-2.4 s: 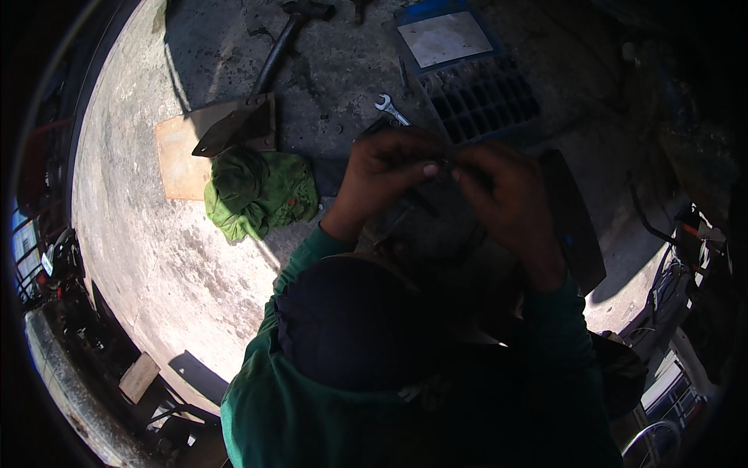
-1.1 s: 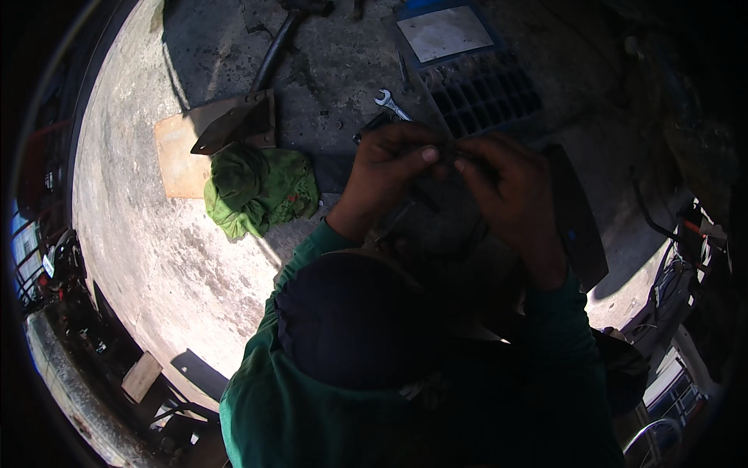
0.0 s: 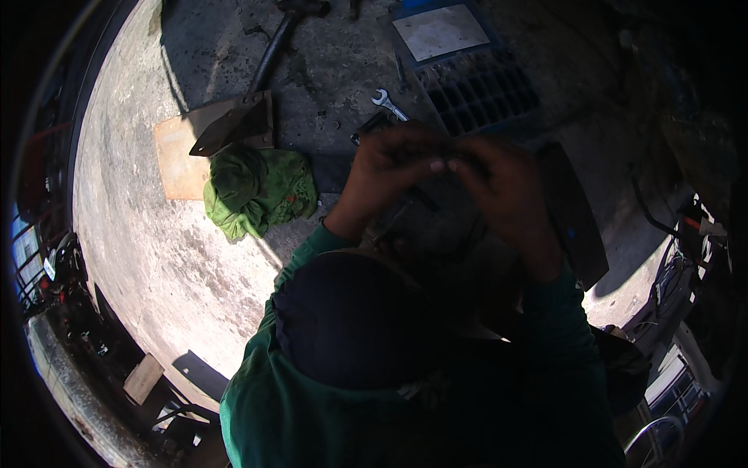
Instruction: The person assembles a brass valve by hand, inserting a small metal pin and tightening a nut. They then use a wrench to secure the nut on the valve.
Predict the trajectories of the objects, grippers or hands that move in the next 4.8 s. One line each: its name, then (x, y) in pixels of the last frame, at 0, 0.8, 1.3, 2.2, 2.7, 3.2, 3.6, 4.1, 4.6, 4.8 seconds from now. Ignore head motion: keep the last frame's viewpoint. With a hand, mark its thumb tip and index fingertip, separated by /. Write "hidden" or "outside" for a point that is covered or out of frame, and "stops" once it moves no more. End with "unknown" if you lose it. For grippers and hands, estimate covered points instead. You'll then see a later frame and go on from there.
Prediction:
small metal valve pin: (445, 157) (444, 162) (444, 159) (470, 154) (465, 146) (458, 149) stops
small dark nut: hidden hidden (429, 155) (416, 39) stops
left hand: (439, 166)/(443, 143) (440, 173)/(443, 152) (421, 153)/(427, 135) (411, 45)/(414, 39) (448, 146)/(452, 128) (445, 157)/(451, 140) stops
right hand: (457, 161)/(458, 153) (454, 169)/(462, 168) (457, 158)/(454, 159) (480, 152)/(469, 146) (478, 148)/(467, 149) (467, 155)/(464, 152) (470, 157)/(468, 154) (469, 154)/(465, 153) (467, 155)/(460, 156) (464, 162)/(461, 160)

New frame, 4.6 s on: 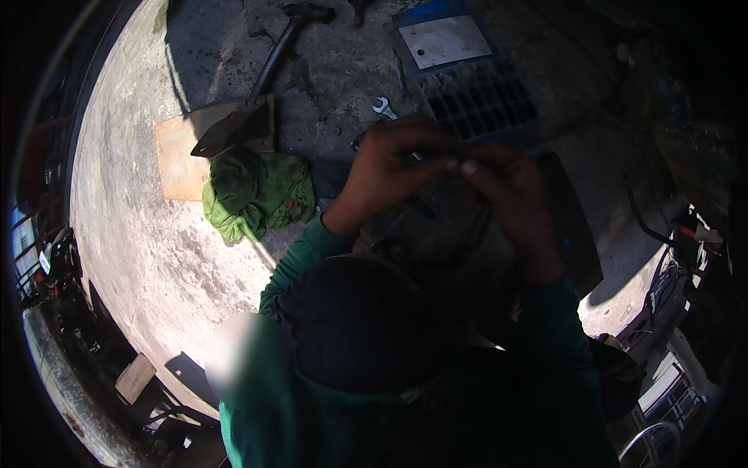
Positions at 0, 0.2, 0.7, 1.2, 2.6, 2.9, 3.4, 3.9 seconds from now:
small metal valve pin: (459, 160) (458, 162) (461, 173) (469, 170) (502, 150) (497, 155) (503, 161) (505, 153)
small dark nut: (421, 51) (421, 51) (421, 51) (421, 51) (421, 51) (421, 51) (426, 50) (448, 59)
left hand: (449, 166)/(453, 148) (450, 166)/(455, 150) (450, 172)/(460, 161) (457, 173)/(465, 160) (415, 95)/(412, 92) (409, 52)/(411, 44) (417, 54)/(421, 49) (430, 71)/(431, 56)
right hand: (466, 164)/(459, 165) (463, 171)/(459, 169) (469, 183)/(464, 171) (476, 182)/(472, 181) (504, 153)/(504, 146) (502, 155)/(502, 151) (507, 159)/(506, 158) (509, 154)/(508, 153)

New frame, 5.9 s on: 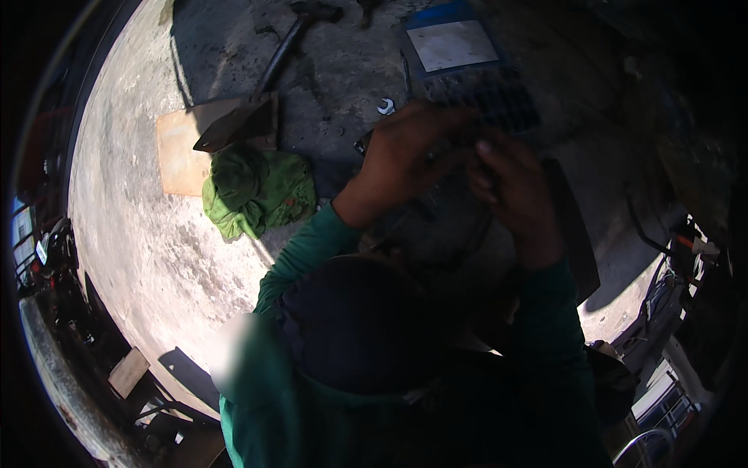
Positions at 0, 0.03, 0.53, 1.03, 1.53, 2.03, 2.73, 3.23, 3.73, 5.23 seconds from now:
small metal valve pin: (473, 143) (472, 142) (471, 141) (464, 144) hidden hidden hidden (465, 147) (470, 158) (472, 159)
left hand: (464, 150)/(471, 114) (463, 150)/(470, 116) (455, 150)/(462, 132) (453, 149)/(461, 132) (368, 75)/(370, 62) (361, 59)/(367, 49) (377, 52)/(370, 38) (457, 155)/(457, 141) (463, 162)/(465, 151) (463, 166)/(464, 152)
right hand: (479, 144)/(466, 140) (479, 144)/(466, 140) (477, 142)/(464, 144) (470, 143)/(460, 139) (478, 177)/(476, 164) (544, 188)/(534, 179) (562, 179)/(556, 166) (472, 150)/(469, 142) (476, 166)/(474, 156) (482, 169)/(486, 157)

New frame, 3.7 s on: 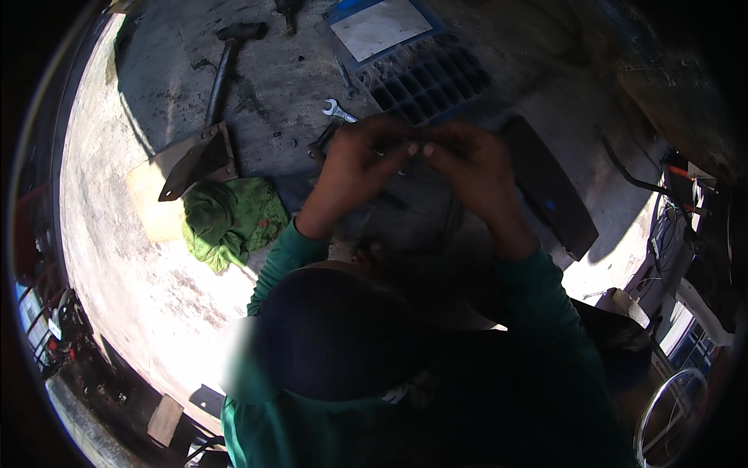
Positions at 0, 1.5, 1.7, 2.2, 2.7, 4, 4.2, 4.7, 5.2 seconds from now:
small metal valve pin: (420, 142) (419, 143) (418, 143) (419, 143) (419, 142) (420, 143) (424, 146) (397, 129) (338, 107)
left hand: (413, 148)/(414, 136) (412, 152)/(410, 138) (412, 153)/(410, 138) (414, 154)/(410, 138) (412, 152)/(408, 139) (411, 156)/(408, 140) (418, 161)/(414, 142) (382, 140)/(379, 128) (332, 122)/(325, 111)
right hand: (427, 148)/(425, 138) (430, 152)/(434, 138) (430, 152)/(431, 141) (432, 153)/(434, 138) (431, 150)/(433, 137) (432, 149)/(432, 135) (430, 149)/(430, 133) (463, 137)/(458, 117) (411, 202)/(411, 183)

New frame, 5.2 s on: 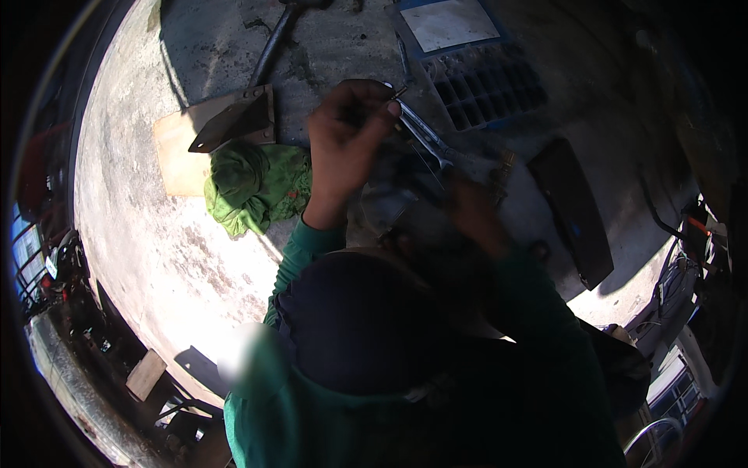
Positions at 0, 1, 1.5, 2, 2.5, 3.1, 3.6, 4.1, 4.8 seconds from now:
small metal valve pin: (400, 92) (423, 99) (425, 101) (428, 102) (431, 98) (430, 98) (439, 99) stops
thin metal needle: (428, 167) (436, 117) (438, 118) (441, 120) (441, 119) (446, 122) (450, 122) stops
left hand: (392, 107)/(386, 94) (412, 111)/(413, 100) (416, 115)/(414, 100) (421, 118)/(415, 105) (427, 111)/(422, 102) (428, 114)/(422, 103) (435, 115)/(432, 105) (432, 112)/(431, 104) (429, 111)/(436, 99)
right hand: (443, 202)/(446, 183) (453, 139)/(433, 106) (453, 138)/(431, 107) (454, 141)/(434, 105) (452, 138)/(436, 101) (450, 141)/(437, 106) (459, 140)/(444, 103) (464, 138)/(444, 101) (460, 131)/(446, 100)

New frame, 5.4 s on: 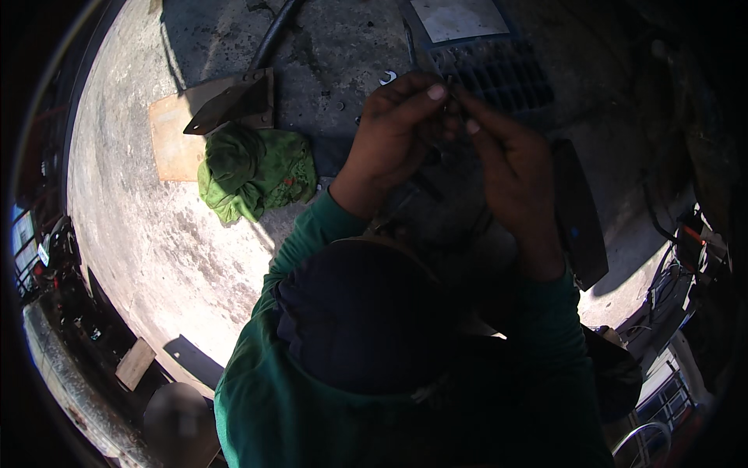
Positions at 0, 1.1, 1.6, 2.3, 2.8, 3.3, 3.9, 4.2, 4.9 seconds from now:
left hand: (433, 87)/(447, 88) (434, 89)/(461, 100) (432, 88)/(458, 98) (445, 94)/(455, 95) (444, 95)/(456, 96) (445, 96)/(456, 99) (436, 97)/(450, 97) (427, 92)/(444, 95) (442, 93)/(450, 96)

